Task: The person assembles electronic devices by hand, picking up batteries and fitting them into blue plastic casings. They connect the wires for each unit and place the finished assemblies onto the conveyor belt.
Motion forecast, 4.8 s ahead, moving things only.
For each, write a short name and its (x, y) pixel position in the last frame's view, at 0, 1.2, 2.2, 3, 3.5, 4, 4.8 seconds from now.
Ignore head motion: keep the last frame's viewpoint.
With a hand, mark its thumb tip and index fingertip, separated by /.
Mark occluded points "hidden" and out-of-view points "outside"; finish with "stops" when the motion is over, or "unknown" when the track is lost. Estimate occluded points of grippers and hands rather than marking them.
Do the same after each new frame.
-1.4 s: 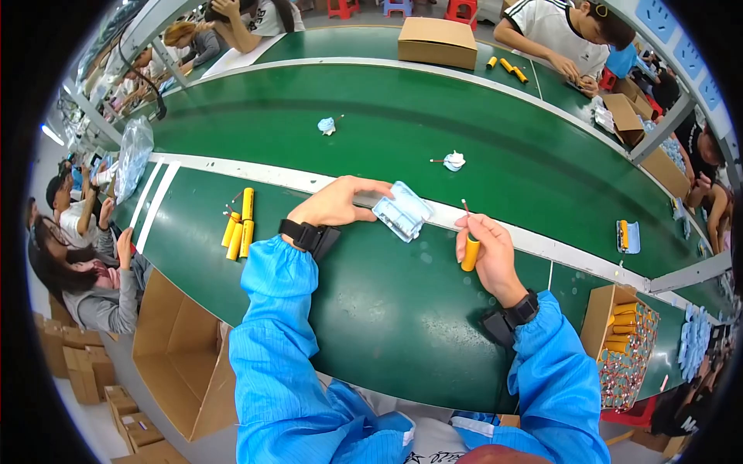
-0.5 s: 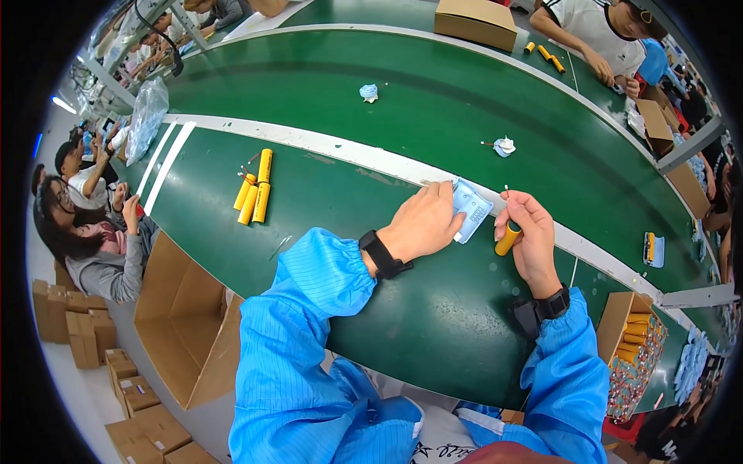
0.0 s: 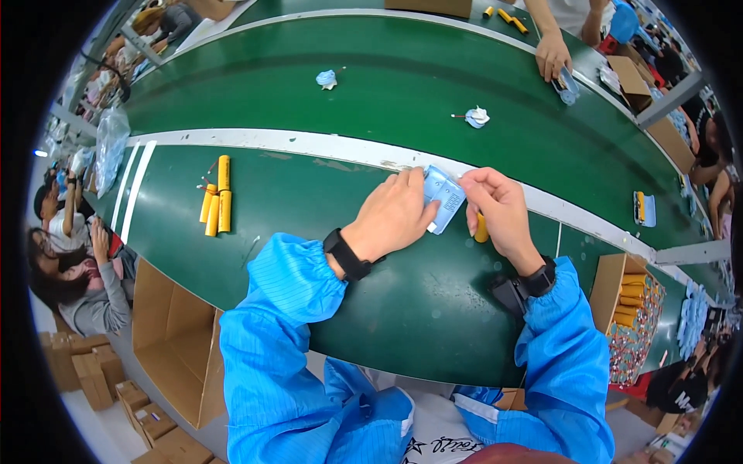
light blue plastic casing: (440, 197) (447, 211) (453, 212) (454, 206) stops
yellow battery with wire: (481, 227) hidden (515, 218) (490, 214) (487, 196) (477, 198) (455, 188)
left hand: (436, 205)/(419, 177) (442, 217)/(434, 171) (442, 223)/(434, 181) (442, 213)/(422, 183) (445, 213)/(421, 185) (443, 214)/(420, 187) (434, 223)/(423, 191)
right hand: (465, 181)/(459, 183) (452, 202)/(455, 195) (453, 204)/(451, 197) (479, 211)/(486, 193) (488, 203)/(488, 181) (468, 224)/(470, 186) (439, 211)/(440, 187)

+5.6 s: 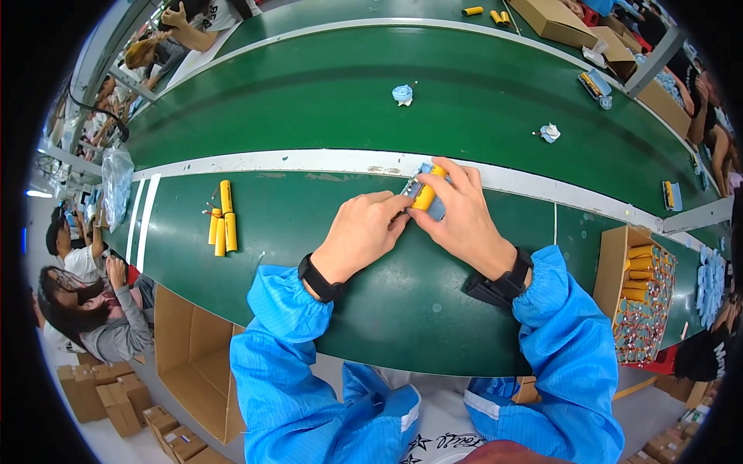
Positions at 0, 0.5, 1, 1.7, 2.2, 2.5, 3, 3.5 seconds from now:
light blue plastic casing: (427, 193) (418, 192) (423, 195) (376, 104) (331, 93) stops
yellow battery with wire: (428, 188) (422, 186) (423, 182) (365, 102) (358, 93) stops
yellow battery with wire: (226, 196) (226, 196) (226, 196) (226, 196) (226, 196) (226, 196) (225, 193) (242, 182)
left hand: (402, 218)/(405, 208) (402, 207)/(399, 189) (414, 195)/(405, 186) (375, 111)/(355, 114) (355, 126)/(329, 115) (310, 182)/(289, 165) (236, 197)/(221, 197) (250, 184)/(237, 184)
right hand: (421, 210)/(421, 182) (413, 212)/(419, 180) (412, 210)/(420, 181) (466, 162)/(466, 162) (468, 157)/(468, 159) (468, 158)/(469, 160) (458, 160)/(458, 163) (450, 159)/(451, 162)

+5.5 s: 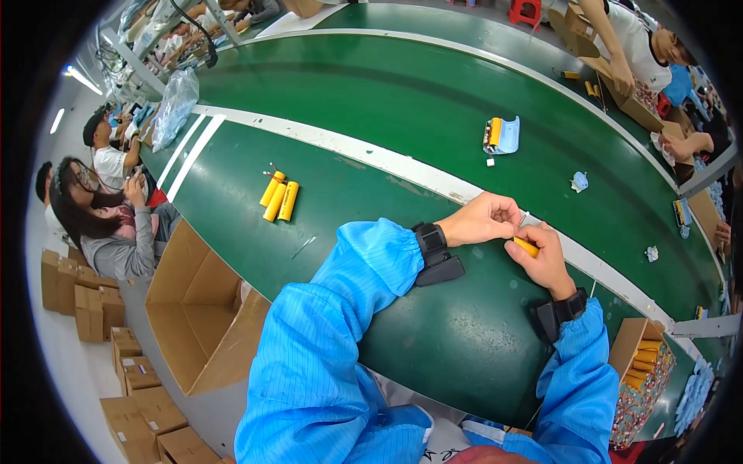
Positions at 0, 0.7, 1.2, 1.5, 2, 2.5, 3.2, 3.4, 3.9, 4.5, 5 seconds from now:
yellow battery with wire: (526, 246) (494, 230) (494, 218) (494, 211) (495, 218) stops
left hand: (514, 233)/(517, 227) (478, 216)/(478, 214) (572, 285)/(582, 270) (590, 400)/(623, 376) (583, 403)/(620, 387) (582, 398)/(617, 385) (593, 392)/(630, 373) (593, 390)/(628, 374) (591, 393)/(626, 377) (602, 386)/(621, 379) (595, 391)/(621, 373)
right hand: (506, 250)/(512, 241) (475, 237)/(483, 228) (468, 203)/(483, 212) (472, 211)/(479, 210) (473, 215)/(485, 217) stops

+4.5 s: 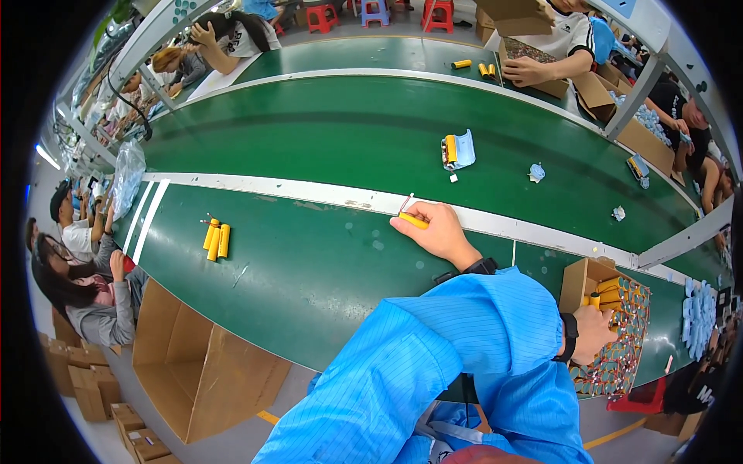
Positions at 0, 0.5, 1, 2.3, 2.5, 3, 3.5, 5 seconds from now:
bunch of yellow batteries: (592, 348) (591, 347) (590, 348) (598, 345) (598, 344) (614, 326) (279, 217) (247, 235)
left hand: (587, 350)/(607, 337) (582, 358)/(605, 332) (583, 354)/(598, 329) (585, 353)/(603, 337) (593, 351)/(613, 331) (639, 335)/(653, 292) (282, 224)/(267, 183) (213, 238)/(208, 230)

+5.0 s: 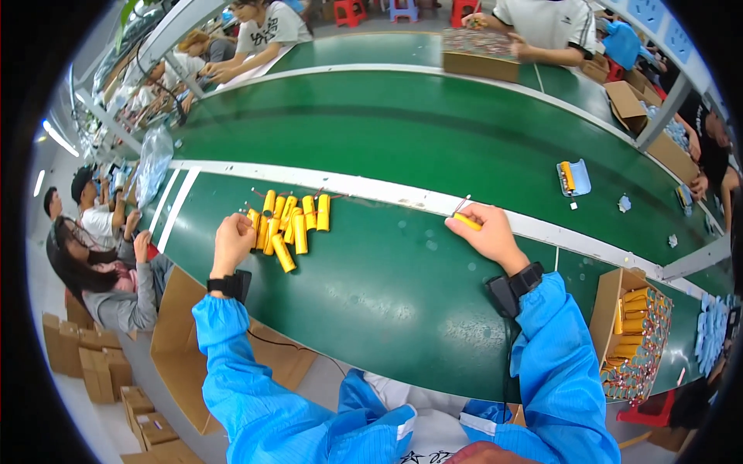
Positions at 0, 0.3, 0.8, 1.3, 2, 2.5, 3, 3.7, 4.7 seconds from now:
yellow battery with wire: (468, 222) (471, 221) (478, 219) (476, 216) (475, 213) (432, 268) (433, 270) (429, 267) (427, 266)
left hand: (254, 227)/(248, 218) (321, 231)/(301, 200) (305, 237)/(288, 197) (408, 235)/(412, 222) (426, 240)/(427, 249) (425, 245)/(425, 244) (419, 246)/(416, 247) (414, 244)/(410, 247) (412, 241)/(408, 246)
right hand: (453, 222)/(463, 221) (452, 223)/(465, 222) (460, 220)/(467, 222) (470, 218)/(472, 222) (471, 212)/(470, 223) (421, 278)/(425, 272) (418, 287)/(426, 272) unknown

